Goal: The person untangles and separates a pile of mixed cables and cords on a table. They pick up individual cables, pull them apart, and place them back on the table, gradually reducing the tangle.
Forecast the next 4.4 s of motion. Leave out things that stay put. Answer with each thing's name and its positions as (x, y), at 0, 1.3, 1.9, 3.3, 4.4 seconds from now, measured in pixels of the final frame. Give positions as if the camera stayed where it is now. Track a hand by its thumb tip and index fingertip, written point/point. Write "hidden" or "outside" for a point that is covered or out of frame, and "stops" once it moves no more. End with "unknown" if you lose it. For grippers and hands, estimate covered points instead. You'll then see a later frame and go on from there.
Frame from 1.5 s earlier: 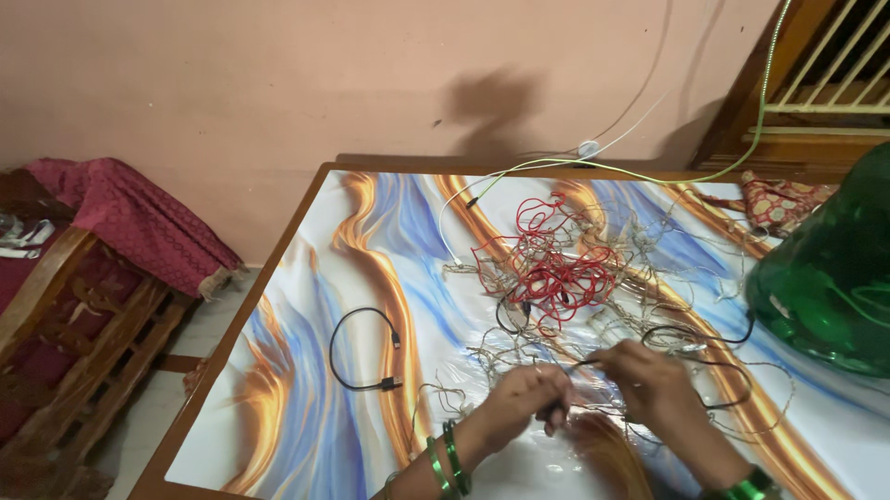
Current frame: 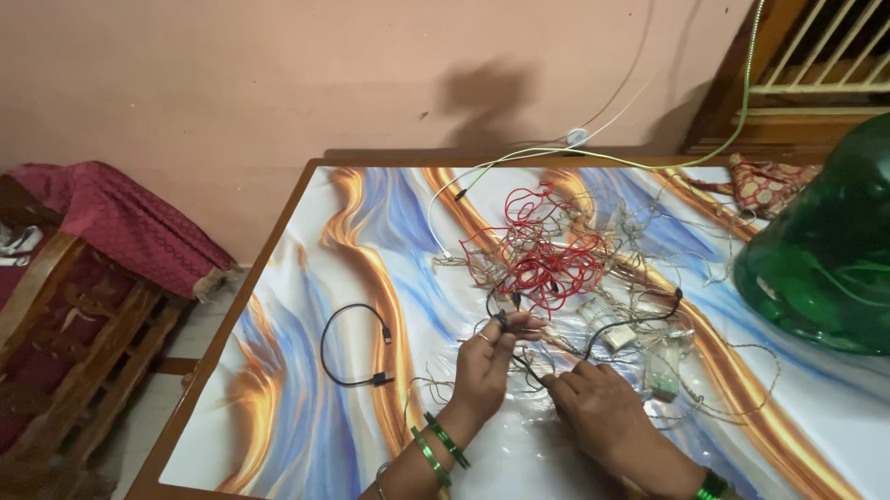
long black cable: (584, 350) (491, 316) (516, 338) (535, 350) (546, 360)
left hand: (512, 334)/(528, 318) (521, 337)/(503, 298) (481, 343)/(541, 323) (533, 348)/(558, 339) (578, 390)/(558, 374)
right hand: (563, 404)/(549, 382) (576, 386)/(562, 377) (567, 399)/(542, 362) (563, 383)/(564, 368) (558, 383)/(557, 352)

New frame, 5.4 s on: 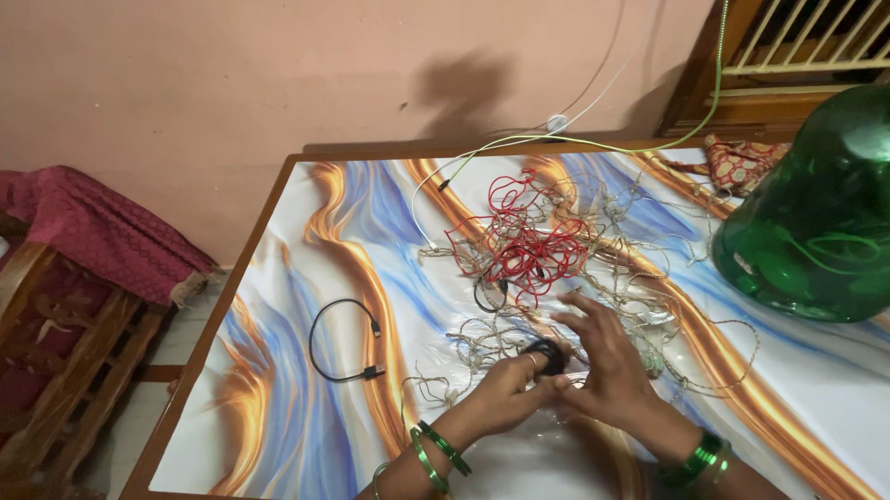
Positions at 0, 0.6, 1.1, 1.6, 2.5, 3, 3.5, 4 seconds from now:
long black cable: (547, 357) (557, 377) (635, 285) hidden hidden hidden hidden hidden
short black USB cable: (311, 329) (311, 329) (311, 329) (311, 329) (311, 352) (350, 315) (591, 353) (569, 342)
left hand: (564, 386)/(552, 385) (549, 393)/(544, 397) (531, 347)/(532, 333) (526, 376)/(527, 355) (370, 314)/(344, 300) (347, 312)/(337, 316) (543, 376)/(557, 358) (544, 368)/(546, 360)
right hand: (555, 379)/(555, 322) (544, 397)/(522, 354) (620, 296)/(626, 269) outside unknown

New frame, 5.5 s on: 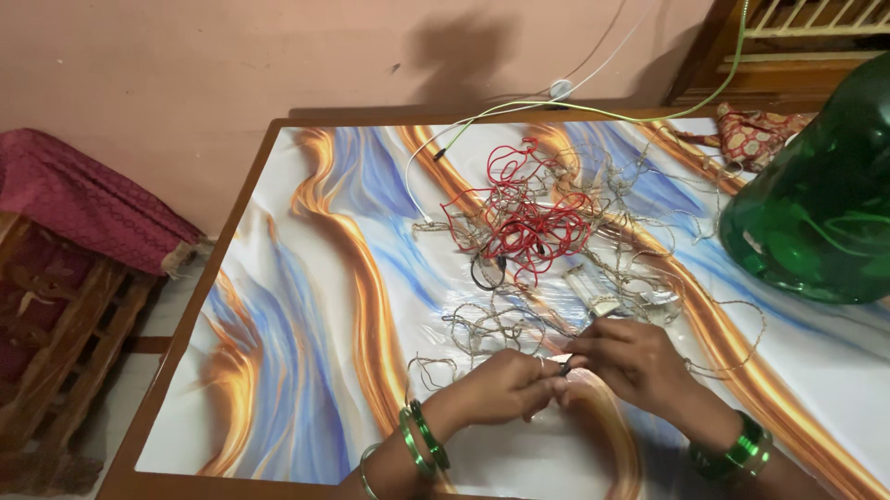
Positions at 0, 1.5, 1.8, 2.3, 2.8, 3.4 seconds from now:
short black USB cable: (567, 365) (540, 339) (539, 338) (562, 339) outside outside
left hand: (563, 386)/(555, 397) (541, 330)/(554, 335) (545, 336)/(557, 333) (551, 342)/(566, 326) (560, 357)/(554, 346) (561, 361)/(557, 351)
right hand: (579, 361)/(566, 343) (550, 367)/(544, 353) (551, 361)/(536, 346) (570, 340)/(564, 345) outside outside

